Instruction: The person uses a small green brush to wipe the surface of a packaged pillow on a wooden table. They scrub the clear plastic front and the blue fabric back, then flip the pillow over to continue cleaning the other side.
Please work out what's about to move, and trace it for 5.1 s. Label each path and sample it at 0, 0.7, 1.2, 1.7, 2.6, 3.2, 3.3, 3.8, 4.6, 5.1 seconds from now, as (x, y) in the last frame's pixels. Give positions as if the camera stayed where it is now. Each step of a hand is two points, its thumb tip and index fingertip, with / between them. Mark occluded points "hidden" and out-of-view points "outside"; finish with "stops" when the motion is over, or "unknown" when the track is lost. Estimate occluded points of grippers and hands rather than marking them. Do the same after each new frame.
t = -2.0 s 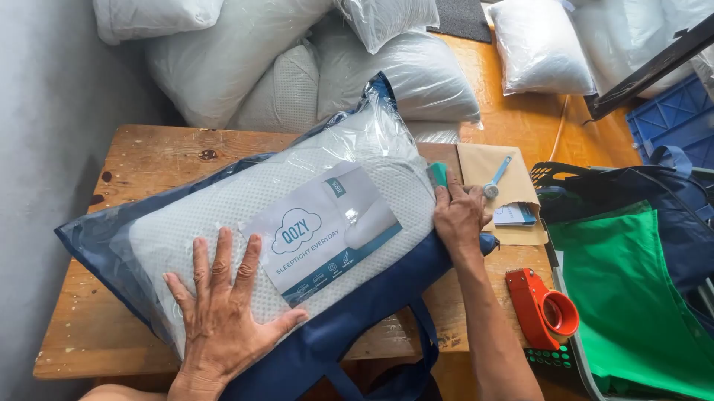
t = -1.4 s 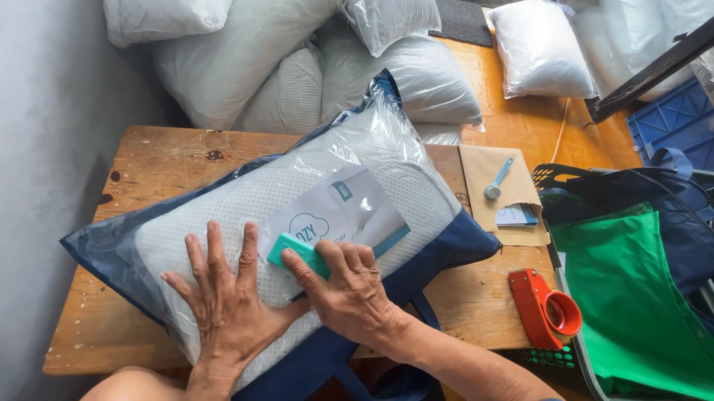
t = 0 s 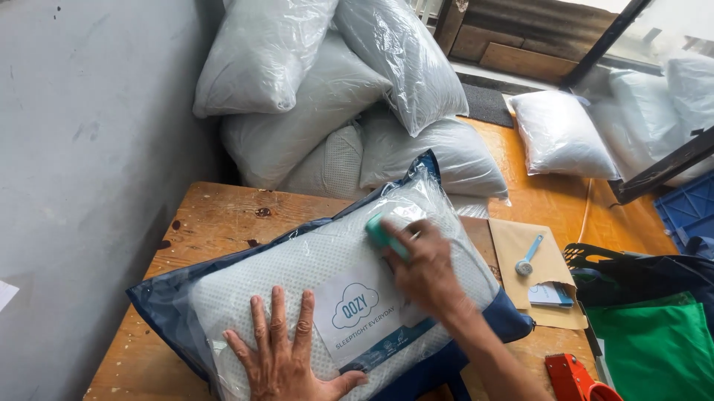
small green brush: (387, 235) (465, 201) (410, 192) (404, 181) (446, 176) (443, 173) (435, 194) (503, 231) (465, 259) (448, 270)
left hand: (369, 378)/(306, 291) (358, 345)/(305, 283) (373, 330)/(302, 267) (376, 336)/(303, 272) (372, 329)/(301, 268) (369, 328)/(300, 269) (369, 324)/(300, 269) (370, 326)/(303, 269) (365, 325)/(299, 268) (439, 212)/(443, 211)
right hand: (385, 250)/(383, 222) (469, 193)/(472, 188) (403, 199)/(399, 185) (400, 184)/(398, 181) (453, 185)/(446, 161) (443, 166)/(444, 154) (435, 195)/(428, 192) (506, 233)/(515, 218) (459, 268)/(482, 246) (441, 283)/(468, 262)

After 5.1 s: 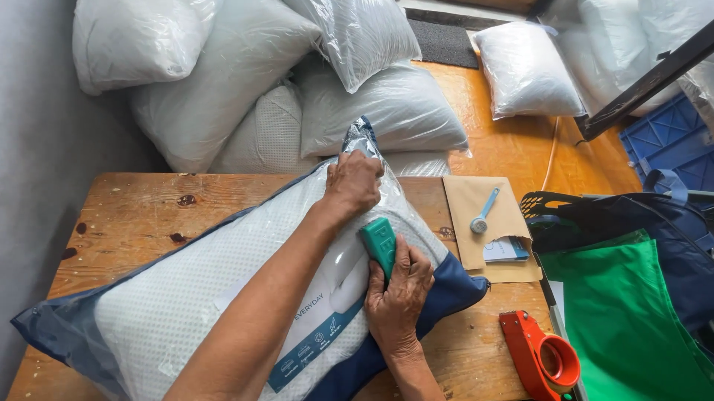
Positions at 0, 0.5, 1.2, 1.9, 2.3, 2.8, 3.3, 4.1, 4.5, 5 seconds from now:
left hand: (376, 180)/(383, 177) (379, 177)/(383, 180) (382, 173)/(385, 176) (378, 171)/(380, 168) (369, 175)/(375, 169) (369, 179)/(375, 176) (366, 183)/(376, 178) (365, 194)/(361, 187) (367, 195)/(359, 190) (363, 182)/(365, 176)
right hand: (375, 262)/(402, 236) (374, 262)/(402, 237) (374, 261)/(402, 238) (374, 260)/(402, 235) (408, 230)/(397, 201) (370, 173)/(367, 152) (363, 185)/(360, 164) (357, 197)/(354, 178) (353, 197)/(352, 179) (402, 154)/(420, 142)

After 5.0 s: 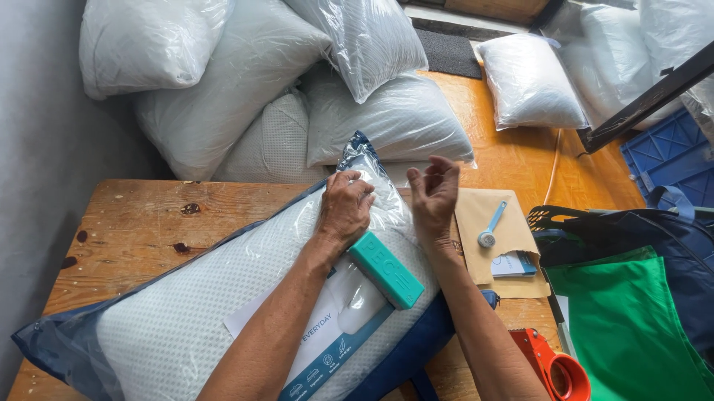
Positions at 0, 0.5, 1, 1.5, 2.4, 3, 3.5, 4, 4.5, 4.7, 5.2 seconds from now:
left hand: (370, 196)/(373, 190) (374, 193)/(373, 185) (379, 203)/(378, 199) (384, 197)/(382, 196) (385, 192)/(380, 197) (387, 191)/(378, 198) (389, 195)/(385, 197) (389, 192)/(381, 200) (386, 189)/(381, 199) stops
right hand: (412, 170)/(430, 158) (394, 198)/(390, 186) (389, 206)/(384, 202) (393, 194)/(392, 197) (400, 199)/(389, 199) (390, 195)/(388, 198) (402, 188)/(396, 202) (393, 198)/(388, 200) (389, 191)/(389, 200) (398, 183)/(392, 201) (388, 192)/(390, 200)

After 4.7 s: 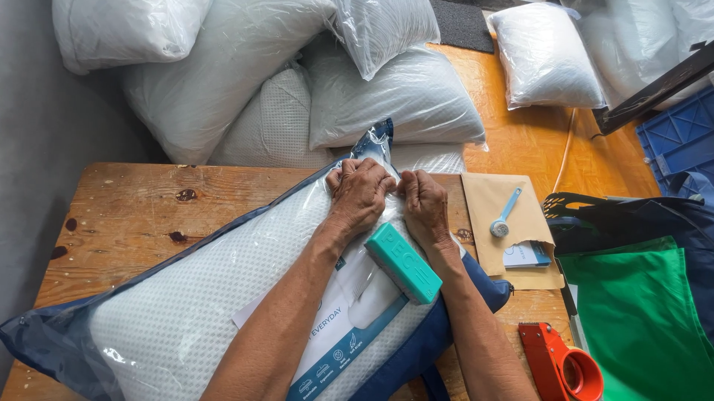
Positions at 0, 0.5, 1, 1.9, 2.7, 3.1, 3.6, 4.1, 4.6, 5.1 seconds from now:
small green brush: (403, 263) (403, 263) (403, 263) (402, 273) (406, 268) (409, 268) (407, 265) (407, 264) (408, 265) (358, 305)
left hand: (396, 177)/(390, 188) (393, 175)/(389, 188) (403, 178)/(391, 188) (371, 168)/(370, 174) (394, 160)/(399, 134) (384, 174)/(398, 154) (380, 176)/(391, 157) (379, 178)/(391, 163) (382, 177)/(392, 161) (307, 199)/(302, 207)
right hand: (409, 170)/(402, 189) (398, 180)/(399, 188) (436, 165)/(420, 187) (374, 300)/(399, 253) (396, 286)/(405, 260) (399, 284)/(408, 259) (398, 283)/(408, 258) (398, 284)/(408, 257) (398, 283)/(408, 257) (357, 324)/(361, 301)

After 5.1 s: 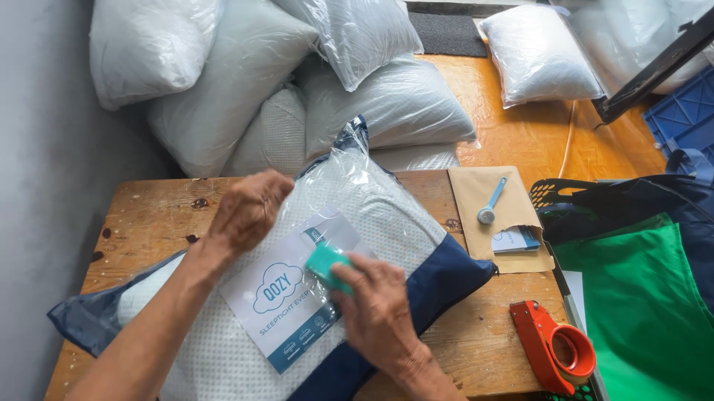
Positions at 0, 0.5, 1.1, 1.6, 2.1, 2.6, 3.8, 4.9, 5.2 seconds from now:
pillow in clear and navy carry bag: (284, 284) (279, 292) (287, 257) (287, 267) (281, 276) (292, 279) (268, 293) (323, 263) (328, 255)
small green brush: (334, 270) (417, 246) (386, 248) (340, 362) outside (309, 288) (265, 251) (253, 197) (157, 359)
left hand: (290, 187)/(290, 196) (262, 270)/(232, 227) (258, 221)/(217, 205) (260, 230)/(226, 204) (266, 240)/(227, 208) (230, 254)/(219, 237) (148, 229)/(202, 241) (393, 388)/(406, 347) (394, 370)/(404, 348)
right hand: (337, 289)/(337, 267) (411, 260)/(420, 239) (387, 265)/(401, 228) (355, 375)/(346, 344) outside (320, 303)/(312, 274) (270, 264)/(262, 240) (255, 210)/(254, 186) (170, 373)/(154, 355)

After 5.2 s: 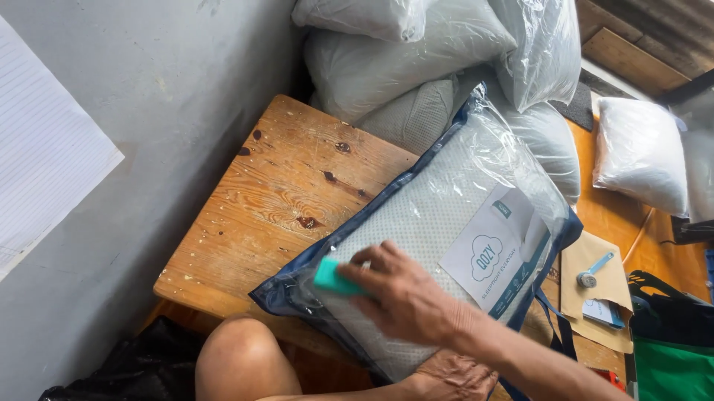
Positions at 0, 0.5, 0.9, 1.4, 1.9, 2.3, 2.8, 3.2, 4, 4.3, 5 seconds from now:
pillow in clear and navy carry bag: (437, 247) (436, 242) (436, 243) (439, 247) (469, 276) (456, 271) (449, 271) (435, 264) (420, 240) (422, 242) (418, 228)
small green brush: (340, 277) (357, 230) (321, 277) (347, 287) (377, 320) (451, 336) (521, 351) (537, 303) (560, 334) (546, 315) (543, 305)
left hand: (488, 377)/(502, 362) (501, 385)/(507, 359) (491, 378)/(510, 354) (489, 395)/(499, 377) (430, 254)/(419, 221) (424, 281)/(408, 220) (407, 311)/(357, 252) (482, 381)/(470, 296) (434, 372)/(454, 290) (441, 365)/(455, 283) (425, 328)/(428, 243)
right hand: (351, 295)/(336, 272) (361, 235)/(356, 226) (336, 281)/(330, 262) (359, 304)/(340, 277) (393, 335)/(376, 309) outside (519, 360)/(542, 339) (520, 316)/(557, 303) (574, 331)/(562, 326) (553, 312)/(549, 312) (527, 309)/(553, 297)

